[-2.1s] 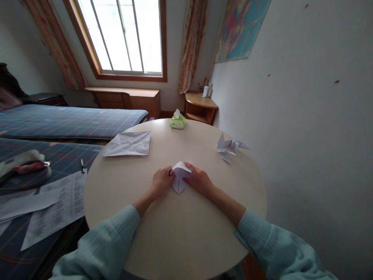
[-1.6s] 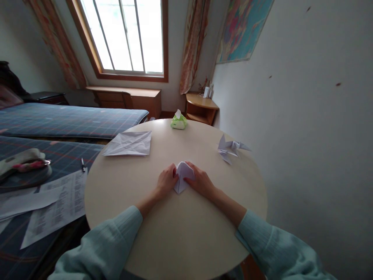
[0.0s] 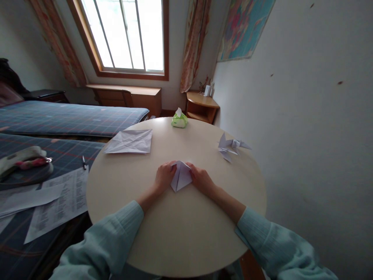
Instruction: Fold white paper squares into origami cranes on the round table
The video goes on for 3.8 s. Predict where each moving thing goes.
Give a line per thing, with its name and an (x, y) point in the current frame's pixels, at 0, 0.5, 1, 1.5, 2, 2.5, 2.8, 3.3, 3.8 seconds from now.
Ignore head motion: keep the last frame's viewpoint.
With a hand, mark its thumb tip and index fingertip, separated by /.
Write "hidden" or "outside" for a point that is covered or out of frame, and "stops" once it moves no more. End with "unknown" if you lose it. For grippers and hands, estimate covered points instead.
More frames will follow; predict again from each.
partly folded white origami paper: (181, 176) (182, 175) (185, 173) (183, 176) (188, 165) (185, 166) (190, 166) (188, 166) (187, 162)
left hand: (176, 166)/(178, 166) (175, 162)/(177, 166) (176, 162)/(181, 164) (177, 172)/(179, 164) (186, 174)/(187, 169) (185, 176)/(190, 174) (186, 178)/(190, 173) (199, 181)/(193, 171) (198, 179)/(194, 172)
right hand: (190, 171)/(184, 165) (190, 170)/(185, 164) (195, 166)/(191, 163) (190, 170)/(188, 162) (196, 167)/(194, 163) (195, 167)/(193, 157) (204, 162)/(195, 157) (196, 169)/(197, 172) (195, 169)/(197, 171)

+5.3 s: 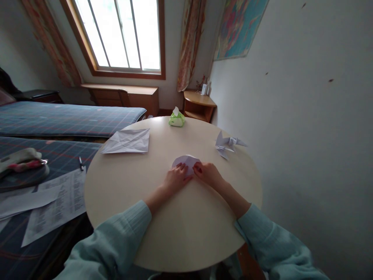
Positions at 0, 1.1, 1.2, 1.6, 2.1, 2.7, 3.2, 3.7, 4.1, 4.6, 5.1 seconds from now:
left hand: (191, 177)/(188, 169) (188, 174)/(187, 171) (189, 175)/(188, 170) (186, 173)/(188, 170) (185, 175)/(188, 169) (187, 177)/(188, 175) (185, 180)/(187, 172) (185, 181)/(188, 177) stops
right hand: (195, 167)/(195, 169) (196, 166)/(194, 167) (196, 166)/(195, 167) (196, 166)/(196, 167) (196, 167)/(194, 168) (192, 165)/(194, 163) (190, 165)/(192, 163) (189, 164)/(186, 156) (190, 167)/(191, 150) (189, 161)/(188, 157) (191, 159)/(187, 156)

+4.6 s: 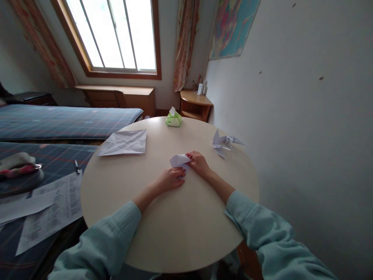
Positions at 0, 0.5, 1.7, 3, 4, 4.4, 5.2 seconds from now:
partly folded white origami paper: (180, 163) (181, 163) (175, 172) (176, 174) (179, 175) (177, 172) (178, 170)
left hand: (183, 181)/(186, 178) (183, 181)/(186, 177) (171, 166)/(168, 167) (175, 172)/(169, 170) (174, 167)/(175, 167) (174, 164)/(172, 167) (175, 173)/(172, 161)
right hand: (187, 161)/(186, 156) (189, 158)/(185, 155) (180, 165)/(181, 167) (180, 168)/(180, 166) (182, 166)/(180, 168) (179, 171)/(180, 169) (182, 165)/(185, 168)

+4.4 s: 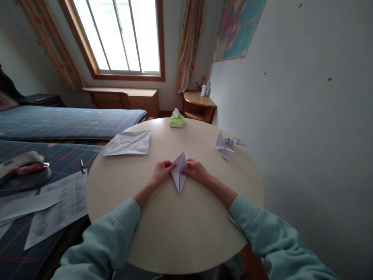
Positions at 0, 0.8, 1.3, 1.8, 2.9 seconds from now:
left hand: (177, 165)/(175, 168) (177, 174)/(175, 162) (182, 189)/(175, 158) (176, 185)/(187, 188) (174, 169)/(174, 161)
right hand: (181, 172)/(183, 170) (185, 166)/(188, 169) stops

